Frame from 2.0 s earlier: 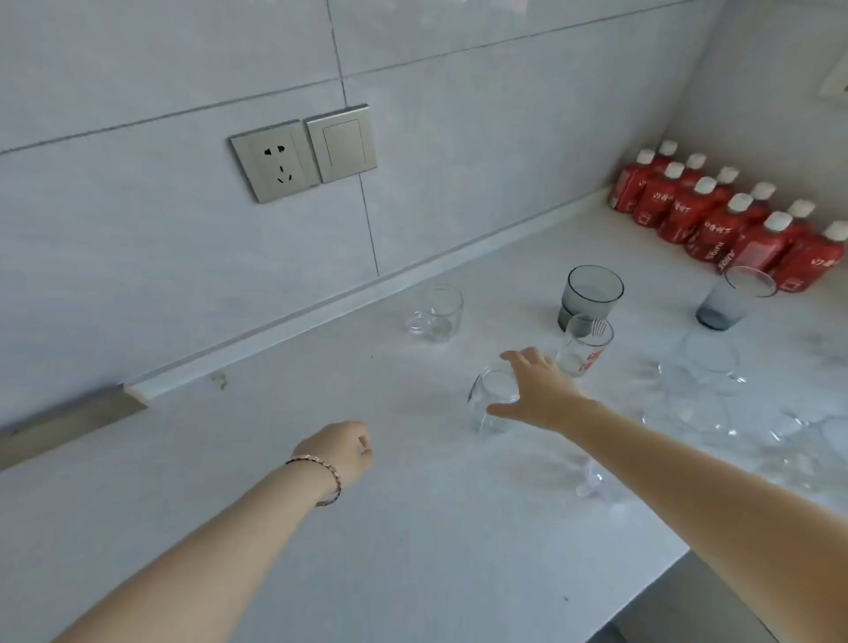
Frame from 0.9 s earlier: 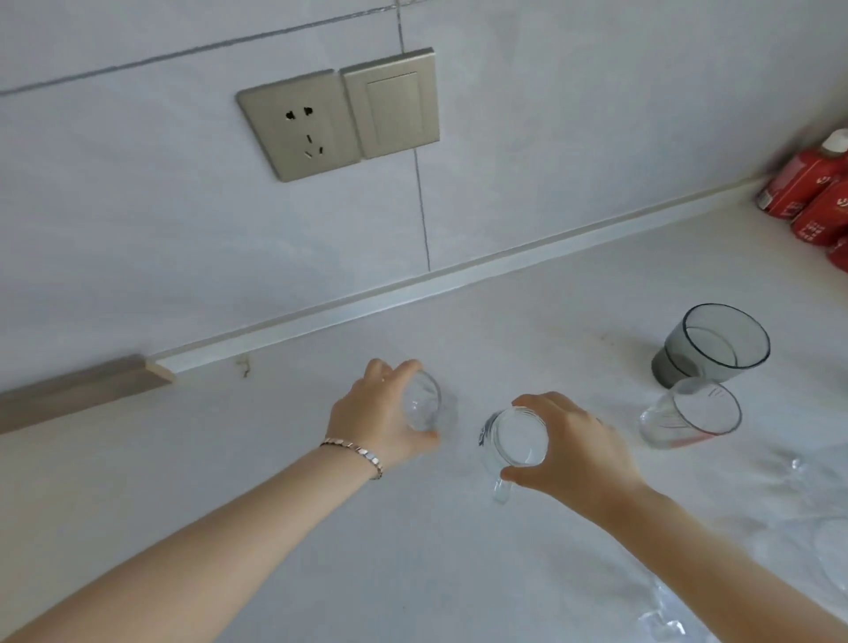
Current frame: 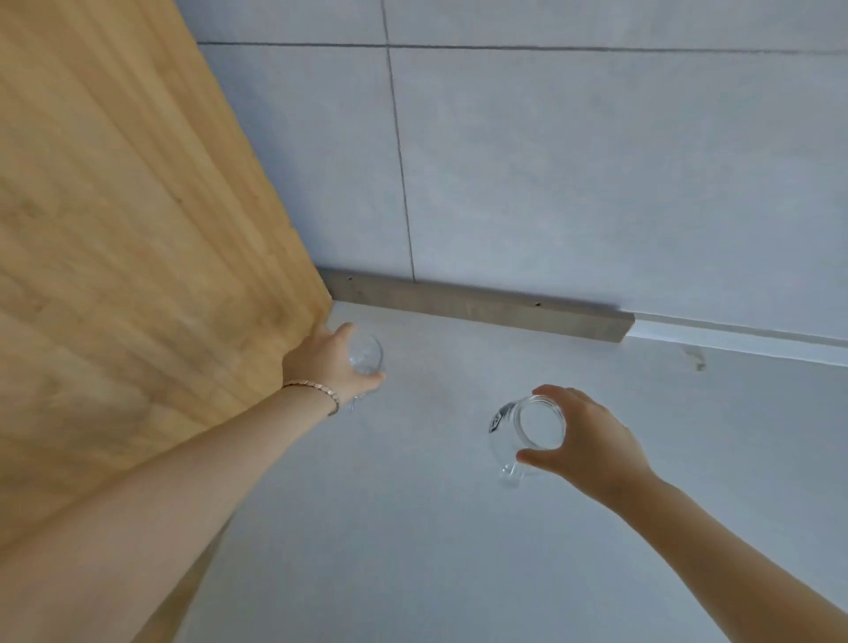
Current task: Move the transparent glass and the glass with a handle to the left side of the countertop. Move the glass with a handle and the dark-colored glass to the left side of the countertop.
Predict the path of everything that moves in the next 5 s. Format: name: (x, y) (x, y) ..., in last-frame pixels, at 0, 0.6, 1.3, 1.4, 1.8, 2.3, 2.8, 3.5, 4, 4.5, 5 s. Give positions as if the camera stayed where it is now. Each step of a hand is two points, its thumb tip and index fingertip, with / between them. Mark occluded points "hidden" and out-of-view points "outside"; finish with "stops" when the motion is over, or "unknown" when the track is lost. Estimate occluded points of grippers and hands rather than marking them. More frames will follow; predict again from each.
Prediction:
clear glass mug: (362, 358) (351, 297) (337, 304) stops
jar-shaped glass mug with black print: (526, 430) (393, 320) (380, 304) stops
tinted glass with red print: outside outside outside outside outside outside outside outside (548, 428) (441, 310) (431, 304)
clear faceted glass mug: outside outside outside outside outside outside outside outside (770, 502) (562, 400) (475, 329)
left hand: (383, 375)/(355, 331) (357, 309)/(339, 280) (398, 357)/(395, 361) (447, 394)/(445, 398) (800, 544)/(777, 517) outside outside outside (569, 465)/(538, 399) (446, 333)/(442, 285) (427, 318)/(442, 276)
right hand: (513, 452)/(526, 387) (379, 324)/(389, 289) (473, 408)/(475, 387) (532, 447)/(533, 423) outside outside outside outside (768, 536)/(771, 446) (545, 422)/(561, 361) (468, 349)/(468, 300)

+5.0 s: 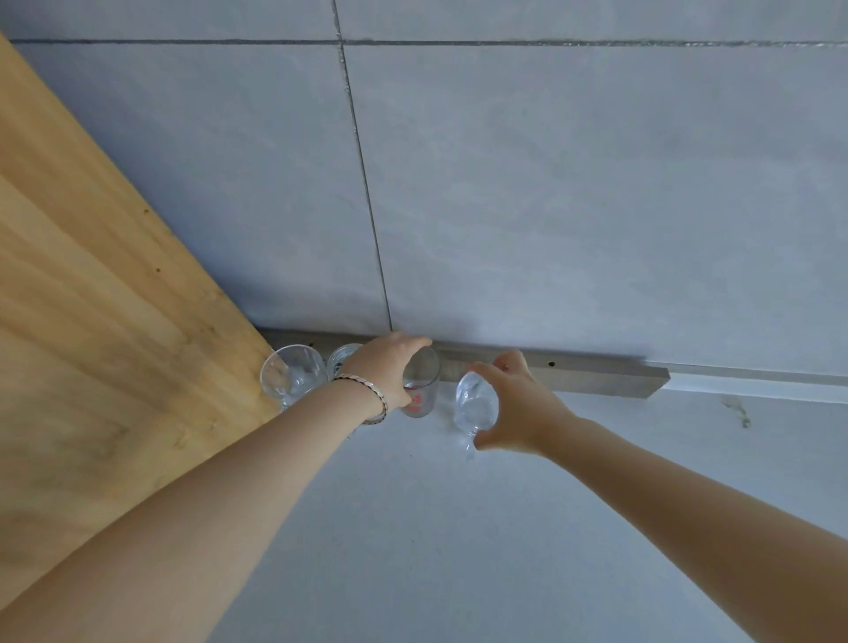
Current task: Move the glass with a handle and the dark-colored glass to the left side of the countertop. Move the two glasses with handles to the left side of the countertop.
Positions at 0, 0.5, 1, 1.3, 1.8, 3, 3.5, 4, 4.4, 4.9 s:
clear faceted glass mug: (477, 404) (462, 383) (469, 390) stops
clear round glass mug: outside outside outside outside outside outside outside outside (358, 585) (330, 570)
clear thin glass mug: outside outside outside outside outside hidden outside (734, 624) (546, 429) (532, 391)
left hand: (414, 394)/(428, 336) (407, 392)/(427, 333) (564, 553)/(581, 579) outside outside outside outside outside/(530, 599) (374, 615)/(370, 514) (313, 605)/(351, 512)
right hand: (473, 438)/(464, 367) (447, 410)/(489, 346) (722, 627)/(699, 567) outside outside unknown

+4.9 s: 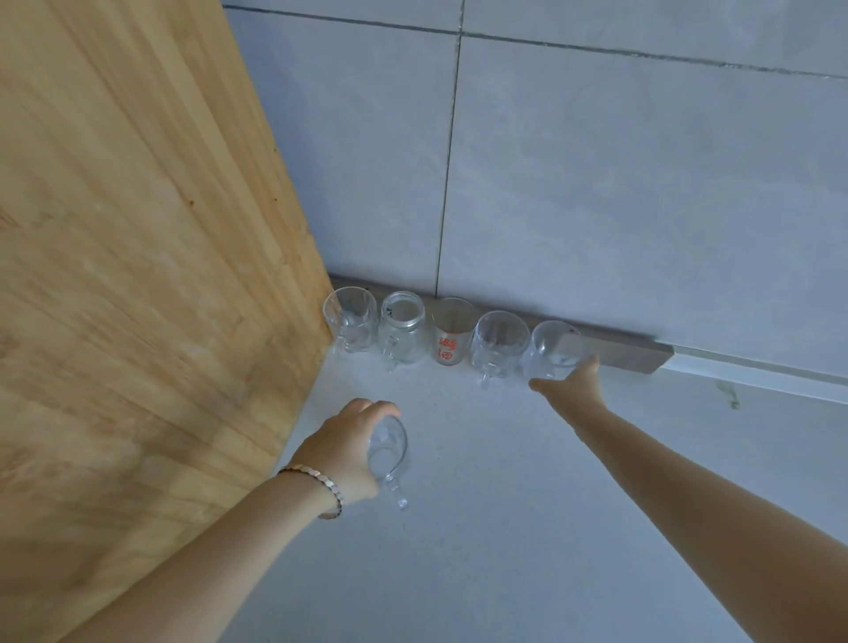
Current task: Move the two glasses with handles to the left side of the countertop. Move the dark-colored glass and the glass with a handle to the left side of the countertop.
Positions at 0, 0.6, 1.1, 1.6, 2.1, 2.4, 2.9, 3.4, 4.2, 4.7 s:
clear round glass mug: (387, 449) (333, 391) (334, 384) (312, 376) stops
smoky gray tumbler: outside outside outside outside outside outside outside outside (787, 608) (409, 435)
clear patterned glass mug: outside outside outside outside outside outside outside outside outside (651, 554)
left hand: (365, 481)/(399, 418) (323, 408)/(351, 356) (327, 400)/(344, 347) (625, 580)/(614, 557) outside outside outside outside outside/(807, 543) (435, 471)/(407, 383)
right hand: (534, 384)/(583, 358) (531, 466)/(532, 432) (539, 496)/(529, 471) outside/(710, 629) outside outside outside outside outside (656, 604)/(633, 488)

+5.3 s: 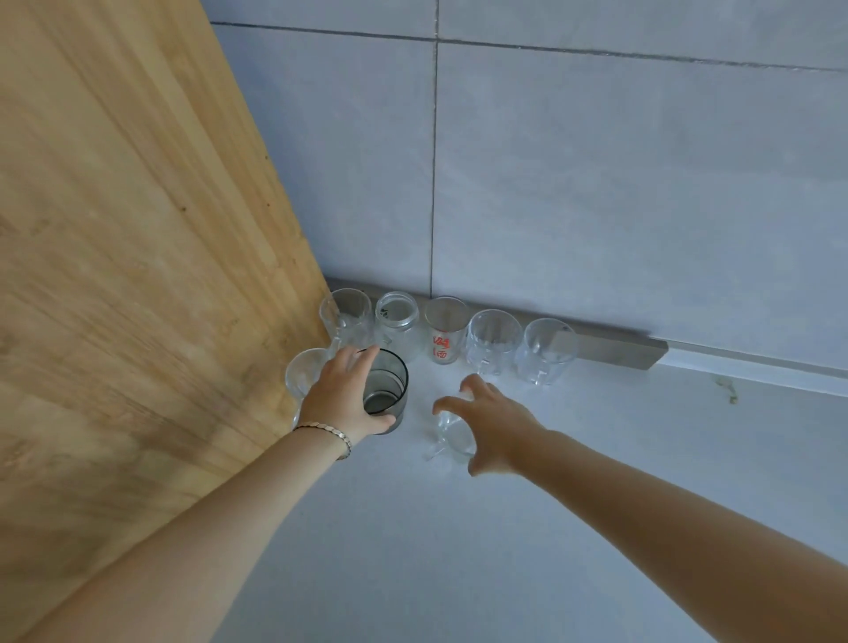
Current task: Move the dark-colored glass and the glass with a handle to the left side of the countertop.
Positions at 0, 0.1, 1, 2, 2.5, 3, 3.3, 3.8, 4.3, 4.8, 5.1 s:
clear patterned glass mug: (456, 432) (445, 420) (427, 385) stops
left hand: (395, 412)/(376, 340) (394, 412)/(377, 339) (400, 414)/(382, 338) outside outside outside outside outside unknown
right hand: (470, 467)/(431, 403) (461, 446)/(418, 390) (464, 464)/(476, 426) unknown

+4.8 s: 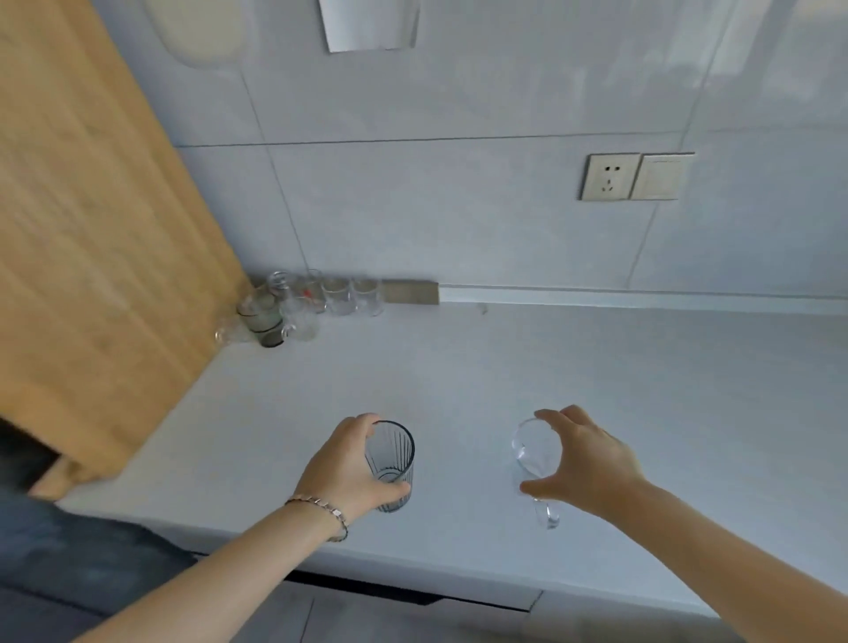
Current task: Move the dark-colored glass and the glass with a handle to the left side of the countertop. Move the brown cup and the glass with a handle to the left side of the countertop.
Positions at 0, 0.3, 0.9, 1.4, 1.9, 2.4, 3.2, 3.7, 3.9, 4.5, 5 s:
dark ribbed glass: (390, 463) (290, 414) (319, 313) (330, 314) (331, 313) (332, 314) hidden hidden hidden hidden hidden
clear flared glass mug: (537, 452) (422, 407) (392, 334) (378, 340) (358, 319) stops
left hand: (410, 479)/(386, 412) (301, 426)/(287, 378) (327, 319)/(314, 292) (333, 319)/(332, 293) (332, 318)/(332, 289) (333, 322)/(330, 291) (696, 532)/(696, 521) outside outside outside outside
right hand: (516, 482)/(529, 405) (402, 430)/(424, 373) (374, 346)/(393, 310) (360, 348)/(385, 317) (341, 326)/(375, 301) (352, 344)/(380, 329) outside outside unknown

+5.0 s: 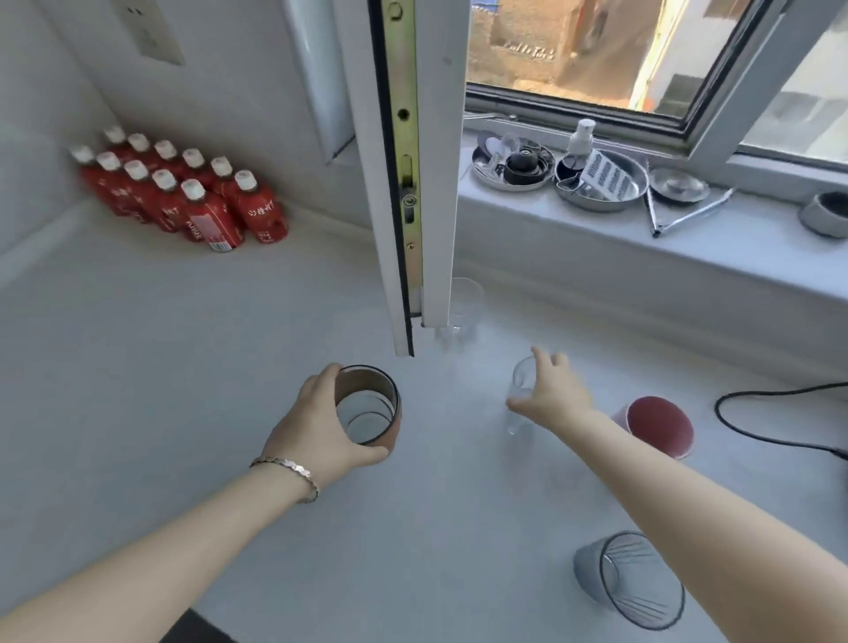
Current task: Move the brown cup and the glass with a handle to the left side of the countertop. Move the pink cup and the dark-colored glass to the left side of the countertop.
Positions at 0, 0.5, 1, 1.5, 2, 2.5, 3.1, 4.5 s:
brown banded cup: (366, 410) (177, 553) outside hidden hidden hidden hidden hidden
clear glass mug with long handle: (526, 391) (355, 502) outside hidden hidden hidden hidden hidden
left hand: (394, 444)/(353, 368) (206, 594)/(139, 511) unknown
right hand: (514, 401)/(533, 349) (343, 535)/(333, 453) outside unknown

